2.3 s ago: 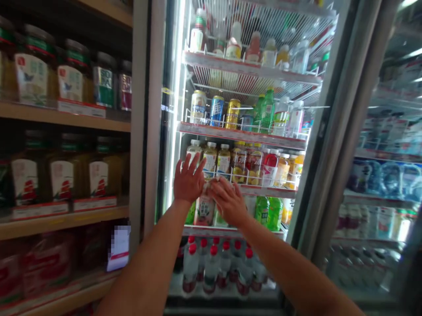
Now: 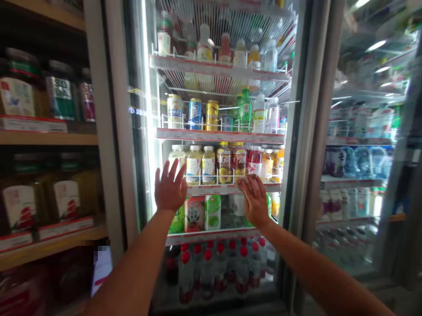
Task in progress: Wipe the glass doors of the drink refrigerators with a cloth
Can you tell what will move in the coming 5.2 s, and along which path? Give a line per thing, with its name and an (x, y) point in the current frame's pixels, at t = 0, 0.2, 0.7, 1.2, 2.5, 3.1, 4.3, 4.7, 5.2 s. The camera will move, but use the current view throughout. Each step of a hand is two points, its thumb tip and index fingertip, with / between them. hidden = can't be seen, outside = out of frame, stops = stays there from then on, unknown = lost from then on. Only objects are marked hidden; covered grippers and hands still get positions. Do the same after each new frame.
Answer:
crumpled wiping cloth: (249, 183) (237, 161) (203, 165) (200, 178) (254, 201) (210, 186) (233, 202) (251, 193) (276, 175)
right hand: (246, 193)/(242, 179) (237, 183)/(232, 167) (205, 184)/(196, 168) (205, 189)/(194, 177) (257, 206)/(251, 194) (214, 205)/(203, 195) (243, 204)/(230, 200) (257, 198)/(246, 190) (274, 186)/(273, 173)

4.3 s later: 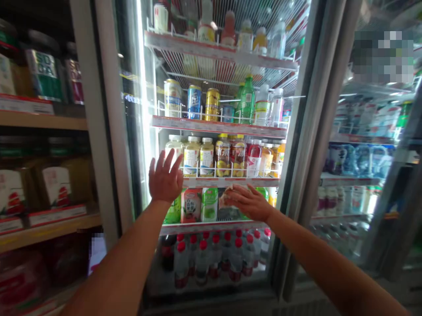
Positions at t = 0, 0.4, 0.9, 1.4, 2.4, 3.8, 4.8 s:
crumpled wiping cloth: (231, 196) (250, 188) (276, 170) (256, 149) (221, 146) (276, 160) (252, 211)
left hand: (181, 171)/(182, 154) (181, 171)/(182, 154) (181, 170)/(183, 154) (180, 170)/(182, 154) (180, 171)/(182, 154) (224, 192)/(229, 177) (223, 191)/(230, 177)
right hand: (240, 197)/(228, 194) (255, 192)/(245, 184) (273, 181)/(273, 168) (252, 163)/(249, 148) (218, 167)/(210, 151) (268, 179)/(266, 164) (261, 216)/(252, 205)

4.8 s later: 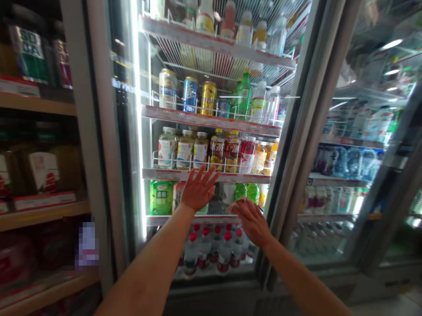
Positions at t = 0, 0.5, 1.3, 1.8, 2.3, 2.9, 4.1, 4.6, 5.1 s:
crumpled wiping cloth: (241, 207) (244, 192) (240, 178) (256, 178) (256, 185) (222, 189) (200, 189) (215, 203) (195, 184)
left hand: (214, 187)/(221, 173) (214, 187)/(220, 173) (214, 188)/(220, 174) (214, 188)/(220, 174) (214, 188)/(219, 174) (216, 193)/(222, 181) (202, 202)/(212, 190) (205, 210)/(219, 200) (198, 198)/(206, 186)
right hand: (250, 212)/(241, 202) (249, 199)/(241, 188) (246, 184)/(242, 171) (253, 191)/(253, 178) (250, 200)/(257, 188) (231, 192)/(237, 175) (245, 192)/(247, 179) stops

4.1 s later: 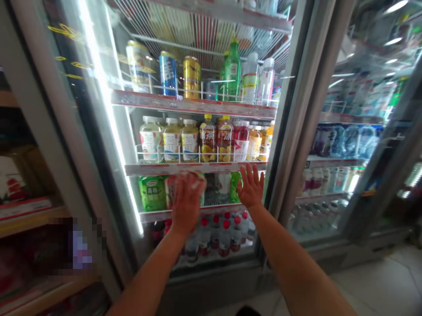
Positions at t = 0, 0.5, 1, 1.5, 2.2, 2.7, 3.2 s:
crumpled wiping cloth: (189, 183) (208, 195) (183, 177) (160, 149) (202, 166) (206, 130) (155, 91)
left hand: (192, 195)/(202, 182) (197, 203)/(211, 192) (188, 192)/(195, 178) (178, 174)/(182, 156) (189, 168)/(209, 164) (199, 147)/(215, 138) (176, 125)/(182, 104)
right hand: (239, 181)/(241, 167) (239, 181)/(240, 167) (239, 181)/(240, 167) (239, 182)/(240, 168) (241, 138)/(247, 121) (242, 139)/(248, 123) (243, 141)/(248, 122)

